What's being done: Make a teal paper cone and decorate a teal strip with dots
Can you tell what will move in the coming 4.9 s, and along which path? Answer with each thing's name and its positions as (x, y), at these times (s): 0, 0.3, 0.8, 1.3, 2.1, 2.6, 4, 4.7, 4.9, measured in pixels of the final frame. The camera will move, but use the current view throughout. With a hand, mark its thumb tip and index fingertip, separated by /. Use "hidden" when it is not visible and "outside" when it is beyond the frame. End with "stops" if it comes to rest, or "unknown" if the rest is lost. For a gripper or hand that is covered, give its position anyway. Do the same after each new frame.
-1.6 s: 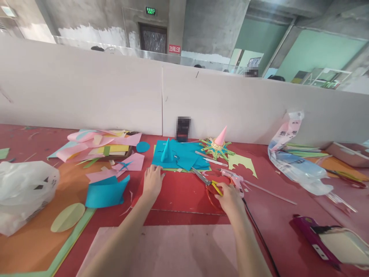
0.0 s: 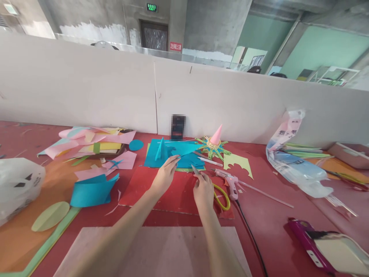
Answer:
teal paper sheet with curved cutouts: (186, 155) (187, 161) (187, 166) (188, 158) (180, 170) (182, 182) (184, 176) (184, 171) (186, 170)
left hand: (176, 164)/(182, 159) (170, 180)/(175, 179) (165, 176)/(162, 164) (166, 181)/(168, 181) (164, 180)/(168, 182) (166, 183)/(169, 186) (164, 176)/(167, 173) (161, 174)/(165, 167) (163, 180)/(168, 173)
right hand: (200, 181)/(195, 173) (212, 170)/(201, 165) (197, 172)/(199, 170) (196, 172)/(198, 177) (190, 175)/(189, 170) (209, 170)/(208, 165) (192, 176)/(190, 175) (193, 177)/(192, 177) (195, 176)/(194, 176)

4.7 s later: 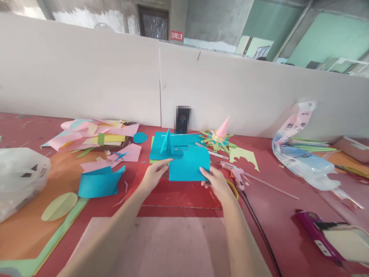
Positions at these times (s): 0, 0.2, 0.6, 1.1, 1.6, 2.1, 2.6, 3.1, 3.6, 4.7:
left hand: (169, 165)/(172, 159) (172, 172)/(176, 165) (174, 175)/(173, 176) (171, 166)/(167, 166) (167, 162)/(164, 165) (164, 162)/(161, 164) (164, 161)/(162, 164) (165, 162)/(164, 160) (168, 166)/(167, 167) (172, 166)/(172, 167)
right hand: (201, 169)/(200, 169) (203, 168)/(202, 168) (203, 168)/(202, 168) (200, 168)/(201, 169) (199, 170)/(197, 163) (198, 175)/(194, 165) (197, 175)/(193, 165) (204, 167)/(203, 166) (173, 173)/(175, 166) (180, 166)/(181, 168)

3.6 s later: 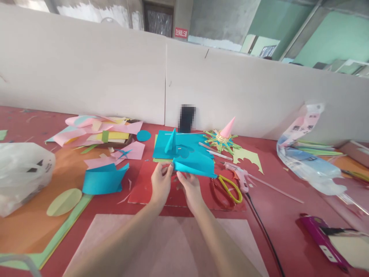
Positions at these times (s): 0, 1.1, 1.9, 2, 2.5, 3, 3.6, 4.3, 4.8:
left hand: (173, 165)/(171, 166) (177, 165)/(176, 167) (180, 170)/(180, 171) (180, 169)/(180, 171) (180, 170)/(179, 174) (183, 172)/(182, 169) (178, 167)/(178, 170) (176, 166)/(177, 167) (175, 165)/(174, 169)
right hand: (178, 172)/(179, 165) (185, 166)/(186, 167) (188, 165)/(191, 162) (187, 164)/(190, 162) (187, 165)/(189, 162) (188, 164)/(190, 161) (185, 165)/(187, 167) (184, 166)/(186, 168) (183, 167)/(184, 166)

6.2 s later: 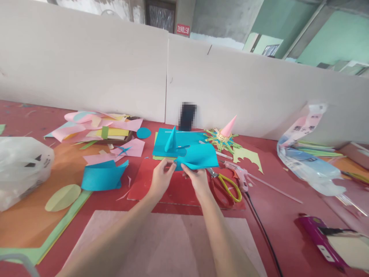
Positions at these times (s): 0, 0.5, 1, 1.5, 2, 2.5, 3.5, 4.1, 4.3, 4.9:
left hand: (176, 163)/(175, 167) (181, 168)/(180, 172) (182, 170)/(183, 173) (180, 171)/(178, 178) (180, 170)/(179, 179) (179, 169)/(181, 180) (175, 163)/(173, 174) (178, 164)/(175, 170) stops
right hand: (184, 165)/(184, 169) (189, 162)/(191, 163) (188, 163)/(189, 164) (186, 164)/(187, 166) (185, 165)/(187, 165) (184, 166)/(186, 166) (183, 164)/(182, 165) (185, 164)/(185, 164) (186, 163)/(186, 163) (191, 161)/(191, 158)

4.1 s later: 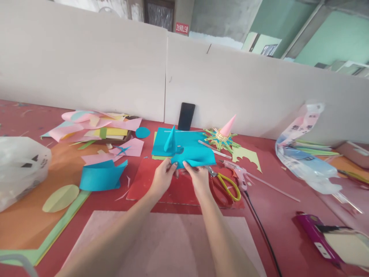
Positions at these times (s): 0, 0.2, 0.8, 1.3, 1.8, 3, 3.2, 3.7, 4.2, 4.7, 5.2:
left hand: (177, 163)/(174, 169) (177, 163)/(174, 169) (176, 161)/(173, 168) (177, 162)/(174, 168) (177, 163)/(174, 168) (182, 166)/(183, 172) (182, 166)/(184, 174) stops
right hand: (185, 163)/(184, 163) (186, 163)/(185, 162) (191, 161)/(191, 158) (193, 160)/(192, 162) (195, 159)/(195, 161) (192, 160)/(192, 163) (194, 159)/(194, 164) (197, 158)/(195, 163) (194, 162)/(194, 166) (196, 160)/(198, 166) (199, 159)/(199, 166)

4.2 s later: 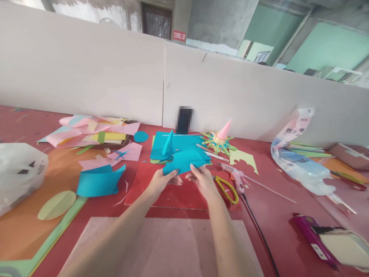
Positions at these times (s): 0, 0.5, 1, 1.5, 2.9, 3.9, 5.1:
right hand: (191, 166)/(192, 169) (194, 164)/(196, 170) (197, 162)/(197, 169) (199, 161)/(199, 169) (188, 166)/(187, 169) (198, 162)/(198, 168) (194, 162)/(192, 167)

